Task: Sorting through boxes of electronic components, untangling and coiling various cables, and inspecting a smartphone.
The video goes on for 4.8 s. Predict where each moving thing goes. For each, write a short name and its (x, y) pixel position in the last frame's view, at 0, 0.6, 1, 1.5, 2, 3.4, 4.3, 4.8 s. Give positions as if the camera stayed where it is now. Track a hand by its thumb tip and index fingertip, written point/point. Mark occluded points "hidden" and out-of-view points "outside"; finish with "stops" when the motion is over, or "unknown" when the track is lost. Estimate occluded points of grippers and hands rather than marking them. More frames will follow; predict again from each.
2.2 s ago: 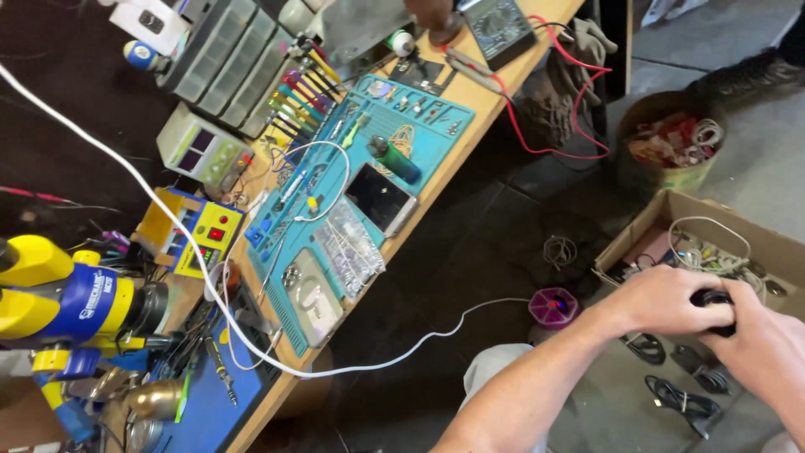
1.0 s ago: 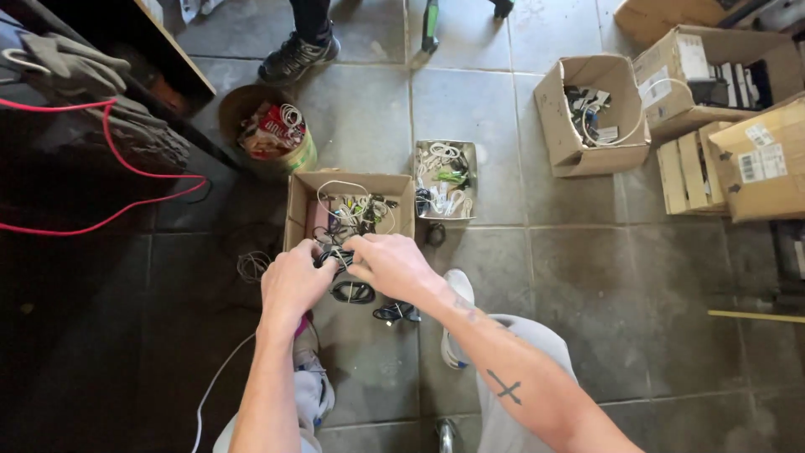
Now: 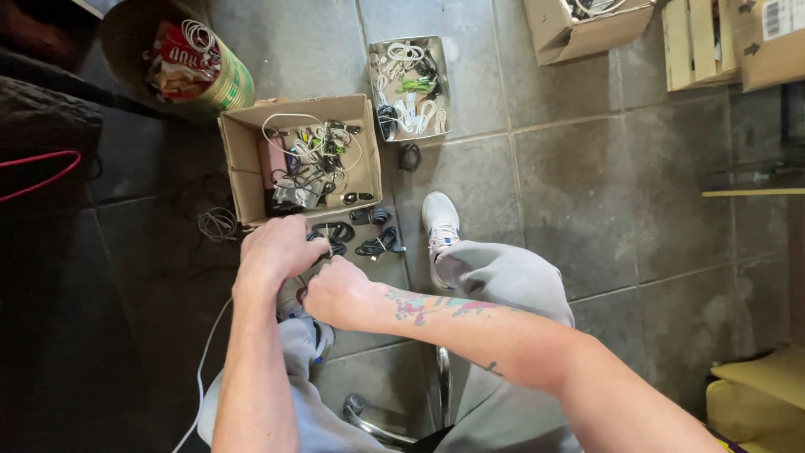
thin black USB cable: (314, 237) hidden hidden hidden hidden (314, 188) (247, 254) (240, 267)
left hand: (319, 244)/(308, 243) (333, 208)/(332, 205) (273, 194)/(277, 194) (210, 192)/(222, 197) (201, 199)/(209, 202) (272, 240)/(281, 252) (132, 197)/(168, 211) (132, 203)/(167, 208)
right hand: (325, 298)/(323, 299) (320, 299)/(325, 302) (333, 301)/(334, 285) (327, 319)/(331, 301) (345, 200)/(346, 200) (332, 162)/(339, 165) (298, 242)/(274, 209) (249, 290)/(256, 254)

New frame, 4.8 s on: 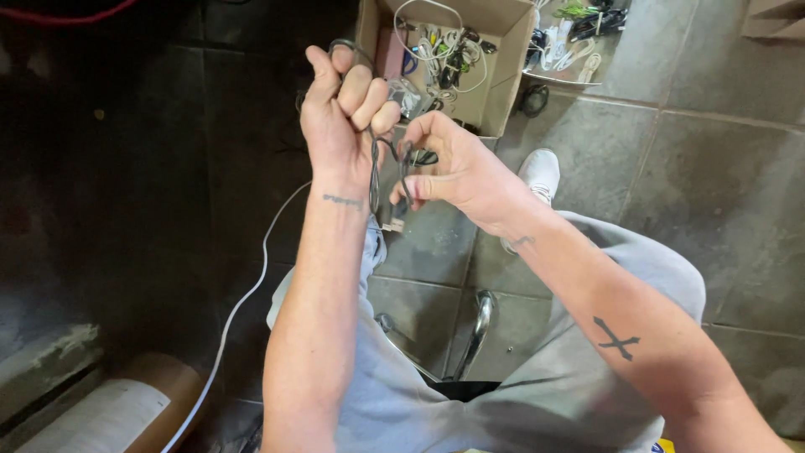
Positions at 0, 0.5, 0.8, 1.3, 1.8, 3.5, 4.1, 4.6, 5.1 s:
thin black USB cable: (392, 157) (449, 108) (462, 94) (464, 91) (417, 128) (471, 189) (435, 155) (387, 149) (417, 137)
left hand: (313, 48)/(345, 66) (377, 62)/(377, 74) (411, 97)/(392, 94) (462, 132)/(463, 125) (396, 113)/(384, 137) (179, 155)/(159, 135) (438, 143)/(429, 149) (294, 87)/(298, 104) (108, 151)/(116, 162)
right hand: (397, 184)/(410, 149) (430, 121)/(435, 138) (448, 99)/(448, 122) (434, 129)/(440, 142) (432, 153)/(451, 150) (686, 11)/outside (437, 155)/(433, 162) (427, 166)/(433, 199) (573, 105)/(589, 137)

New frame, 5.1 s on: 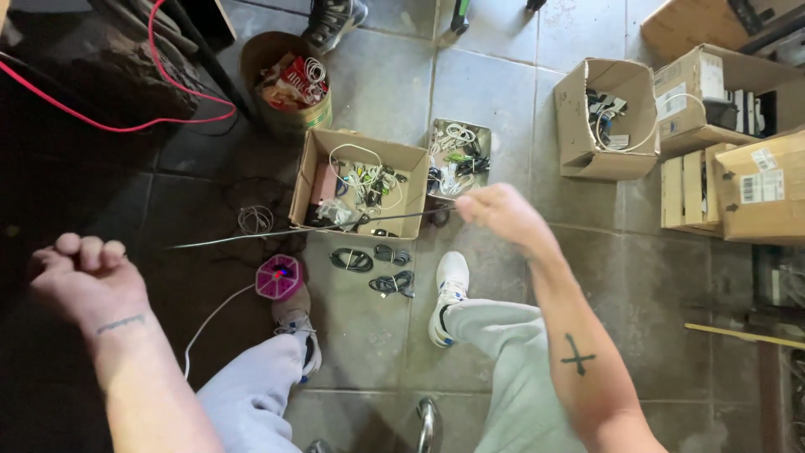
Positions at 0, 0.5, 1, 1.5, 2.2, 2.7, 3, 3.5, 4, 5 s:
thin black USB cable: (352, 225) (383, 224) (425, 244) (404, 243) (335, 268) (330, 266) (334, 267) (335, 266) (341, 274) (322, 313)
left hand: (45, 245)/(52, 255) (42, 260)/(53, 256) (374, 235)/(378, 240) (290, 242)/(291, 237) (272, 285)/(267, 274) (280, 277)/(282, 266) (284, 280)/(288, 269) (285, 280)/(290, 268) (282, 282)/(286, 275) (311, 323)/(310, 314)
right hand: (459, 200)/(473, 221) (546, 170)/(543, 195) (371, 270)/(370, 249) (364, 254)/(364, 250) (301, 280)/(300, 277) (297, 280)/(295, 278) (298, 282)/(297, 280) (298, 283)/(295, 281) (297, 281)/(293, 280) (337, 331)/(320, 289)

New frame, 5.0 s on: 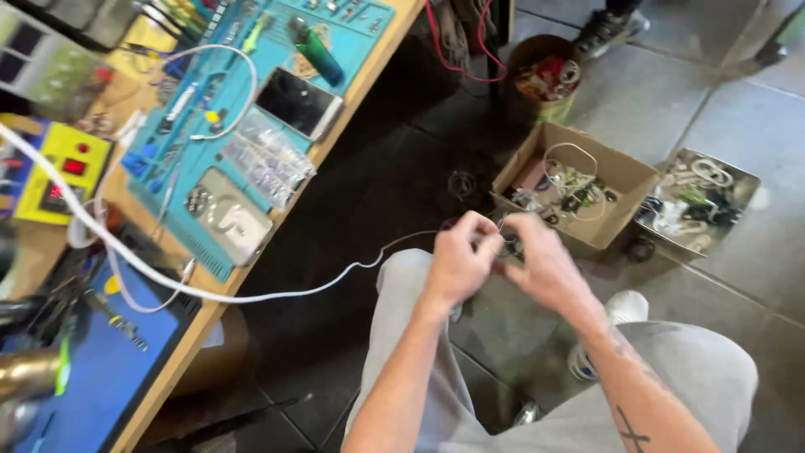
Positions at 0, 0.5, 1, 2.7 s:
thin black USB cable: (503, 239) (521, 278) (526, 227) (505, 254)
green and blue vape device: (314, 50) (314, 50) (289, 40) outside
left hand: (497, 234)/(498, 229) (501, 220)/(490, 215) (318, 37)/(276, 38) outside
right hand: (504, 266)/(508, 225) (505, 248)/(499, 245) (538, 237)/(533, 243) (514, 244)/(524, 243)

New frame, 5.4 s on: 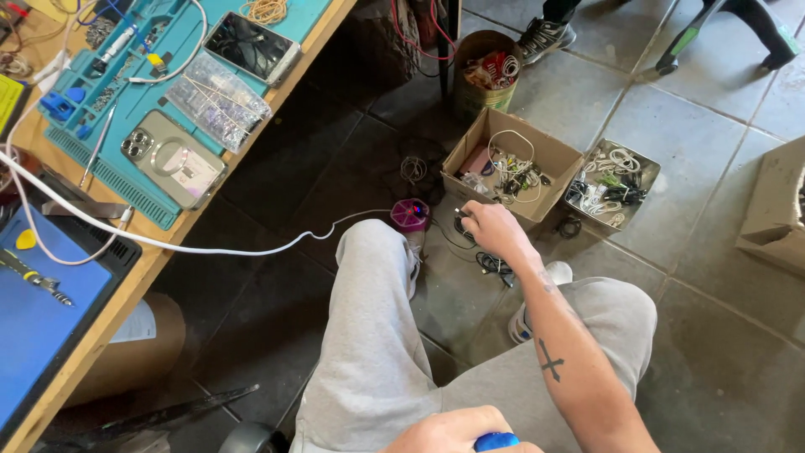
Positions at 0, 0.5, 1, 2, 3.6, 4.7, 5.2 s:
thin black USB cable: (453, 235) (449, 236) (450, 237) (448, 239) hidden (467, 200) (464, 227)
green and blue vape device: hidden (487, 438) (470, 426) (453, 409) hidden outside (264, 3)

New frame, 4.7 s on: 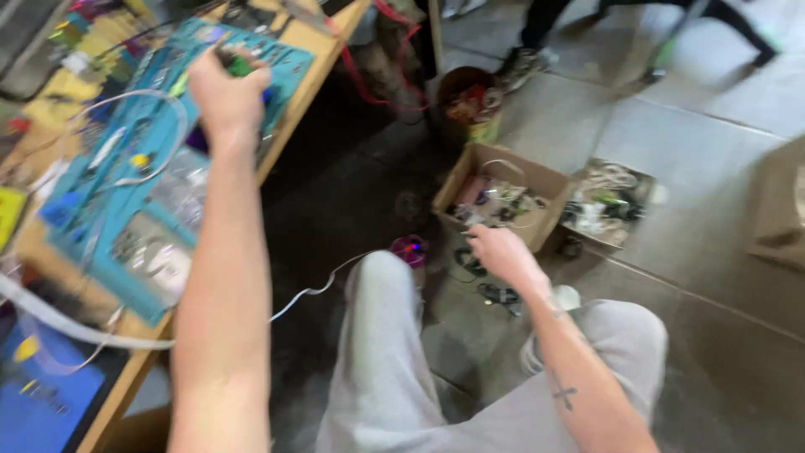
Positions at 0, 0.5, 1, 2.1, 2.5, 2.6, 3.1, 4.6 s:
thin black USB cable: (463, 234) (462, 261) (462, 261) (497, 201) (477, 230) (469, 234) (436, 269) (450, 257)
green and blue vape device: (239, 65) (248, 77) (255, 87) hidden hidden hidden hidden hidden
smartphone in clear case: (153, 258) (153, 258) (153, 258) (153, 258) (153, 258) (153, 258) (156, 236) (411, 219)
right hand: (478, 251)/(475, 248) (464, 241)/(468, 237) (469, 238)/(467, 235) (492, 217)/(486, 207) (499, 206)/(495, 204) (493, 205)/(487, 202) (456, 230)/(449, 237) (442, 267)/(452, 275)

